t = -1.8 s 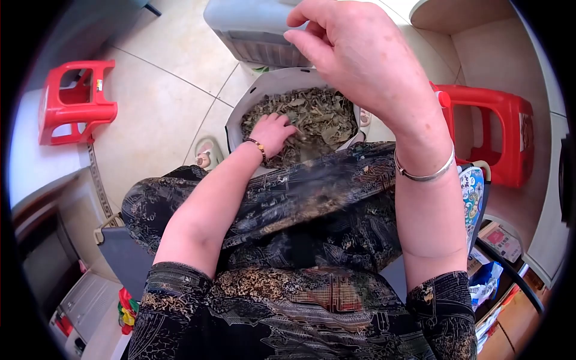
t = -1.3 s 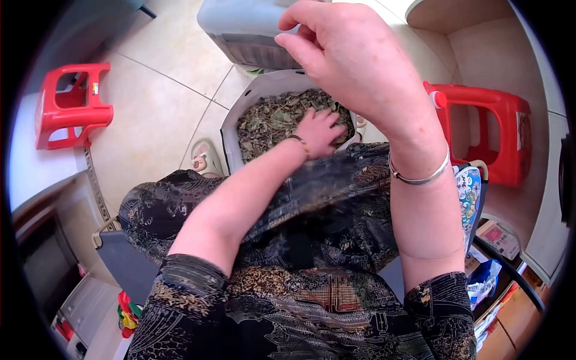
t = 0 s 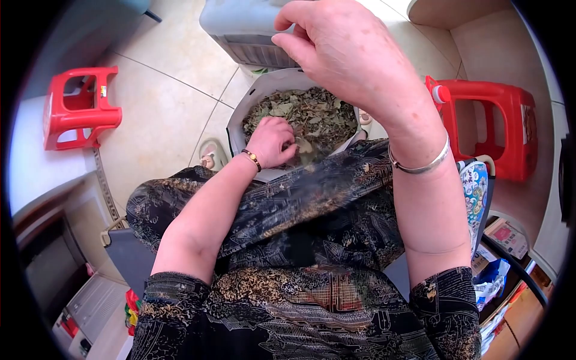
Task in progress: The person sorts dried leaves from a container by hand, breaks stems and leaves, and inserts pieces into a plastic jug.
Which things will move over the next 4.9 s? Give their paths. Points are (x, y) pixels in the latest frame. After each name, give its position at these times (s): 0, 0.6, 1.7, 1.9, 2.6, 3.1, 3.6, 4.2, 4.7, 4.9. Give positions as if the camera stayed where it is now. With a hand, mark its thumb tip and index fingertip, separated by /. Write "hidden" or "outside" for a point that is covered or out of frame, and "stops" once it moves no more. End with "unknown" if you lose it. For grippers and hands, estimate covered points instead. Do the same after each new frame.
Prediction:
dried leaf sprig: hidden hidden (263, 90) (262, 87) (263, 85) (250, 75) (255, 81) (246, 81) (244, 86) (252, 72)
left hand: (293, 148)/(289, 143) (307, 136)/(304, 134) (262, 101)/(265, 100) (257, 88)/(262, 87) (242, 72)/(254, 66) (249, 82)/(259, 77) (256, 89)/(265, 86) (236, 82)/(258, 82) (225, 72)/(273, 85) (224, 70)/(275, 87)
right hand: (291, 33)/(302, 34) (287, 46)/(301, 43) (271, 89)/(272, 84) (271, 89)/(275, 85) (264, 72)/(269, 77) (257, 64)/(257, 66) (263, 72)/(263, 70) (267, 107)/(261, 99) (268, 102)/(265, 96) (269, 101)/(266, 94)

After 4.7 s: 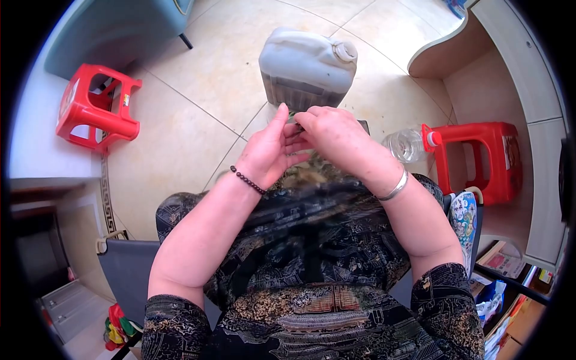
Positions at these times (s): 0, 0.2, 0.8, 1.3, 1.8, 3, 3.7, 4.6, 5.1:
dried leaf sprig: (293, 121) (302, 110) (332, 78) (346, 53) (347, 52) hidden hidden hidden hidden
left hand: (280, 106)/(312, 124) (279, 104)/(313, 125) (300, 103)/(318, 108) (313, 114)/(323, 119) (311, 120)/(321, 125) (311, 199)/(313, 192) (291, 180)/(293, 174) (316, 170)/(317, 169) (322, 177)/(322, 174)
right hand: (310, 136)/(308, 130) (311, 135)/(309, 130) (341, 73)/(336, 73) (351, 51)/(351, 49) (368, 61)/(358, 53) (354, 71)/(359, 77) (340, 87)/(349, 90) (337, 90)/(345, 92) (331, 97)/(340, 100)

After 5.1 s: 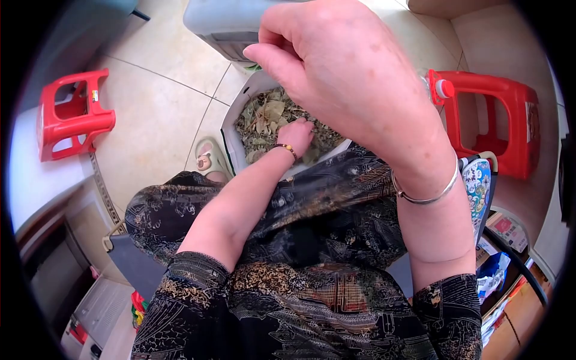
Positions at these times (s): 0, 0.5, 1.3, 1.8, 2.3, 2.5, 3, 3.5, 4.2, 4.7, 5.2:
small dried leaf piece: hidden (300, 108) (268, 98) (268, 83) (260, 92) (264, 93) (268, 62) outside hidden hidden hidden
left hand: (310, 134)/(310, 131) (296, 113)/(302, 113) (253, 102)/(274, 99) (249, 87)/(270, 79) (256, 92)/(277, 88) (260, 95)/(276, 82) (262, 98)/(253, 62) (271, 112)/(276, 92) (290, 119)/(290, 112) (281, 115)/(284, 100) (311, 114)/(309, 99)
right hand: (275, 55)/(296, 55) (296, 61)/(302, 60) (286, 94)/(275, 83) (281, 80)/(274, 69) (266, 93)/(261, 84) (271, 102)/(258, 84) (286, 57)/(282, 51) outside (229, 302)/(212, 274) (250, 327)/(217, 304) (246, 282)/(229, 261)

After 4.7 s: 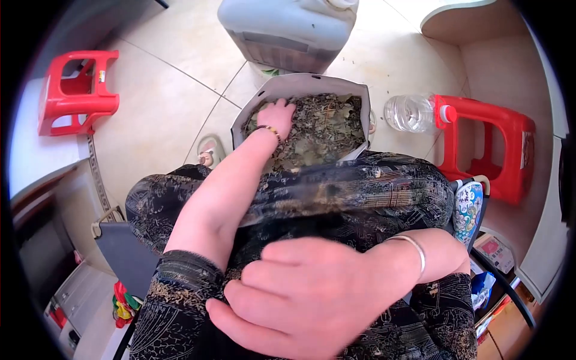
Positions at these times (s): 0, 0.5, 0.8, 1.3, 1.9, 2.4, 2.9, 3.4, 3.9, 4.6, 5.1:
handful of dried leaves: hidden hidden hidden hidden hidden hidden (339, 101) (348, 104) (305, 110) (306, 113) (283, 139)
left hand: (287, 122)/(292, 107) (317, 123)/(317, 108) (324, 139)/(331, 129) (317, 139)/(305, 136) (315, 117)/(316, 110) (321, 116)/(322, 110) (346, 103)/(344, 106) (359, 104)/(354, 105) (306, 93)/(309, 99) (308, 98)/(313, 104) (277, 122)/(296, 118)
right hand: (260, 324)/(229, 300) (251, 280)/(236, 258) (257, 266)/(251, 245) (256, 273)/(251, 252) (254, 266)/(257, 248) (257, 263)/(258, 246) (258, 260)/(259, 243) (257, 242)/(254, 220) (259, 249)/(259, 234) (263, 236)/(262, 227) (306, 113)/(306, 108)

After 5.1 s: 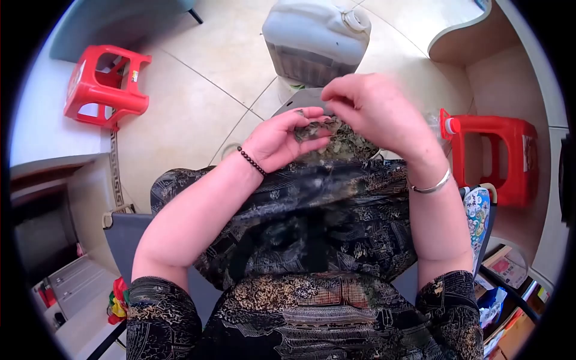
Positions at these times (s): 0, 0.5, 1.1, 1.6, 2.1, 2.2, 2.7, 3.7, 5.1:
handful of dried leaves: (311, 131) (308, 124) (304, 119) (304, 121) (307, 113) (309, 114) (307, 110) (298, 107) (299, 114)
dried leaf fragment: hidden hidden (327, 58) (364, 22) hidden hidden hidden hidden hidden
left hand: (307, 116)/(323, 115) (302, 104)/(322, 103) (298, 99)/(322, 97) (298, 98)/(320, 99) (294, 92)/(321, 88) (294, 92)/(322, 87) (291, 89)/(320, 85) (286, 87)/(312, 79) (291, 94)/(314, 88)
right hand: (334, 100)/(333, 99) (321, 113)/(317, 111) (340, 56)/(335, 62) (371, 24)/(372, 22) (332, 94)/(328, 88) (332, 105)/(325, 96) (327, 99)/(322, 97) (317, 95)/(313, 93) (369, 17)/(367, 5)

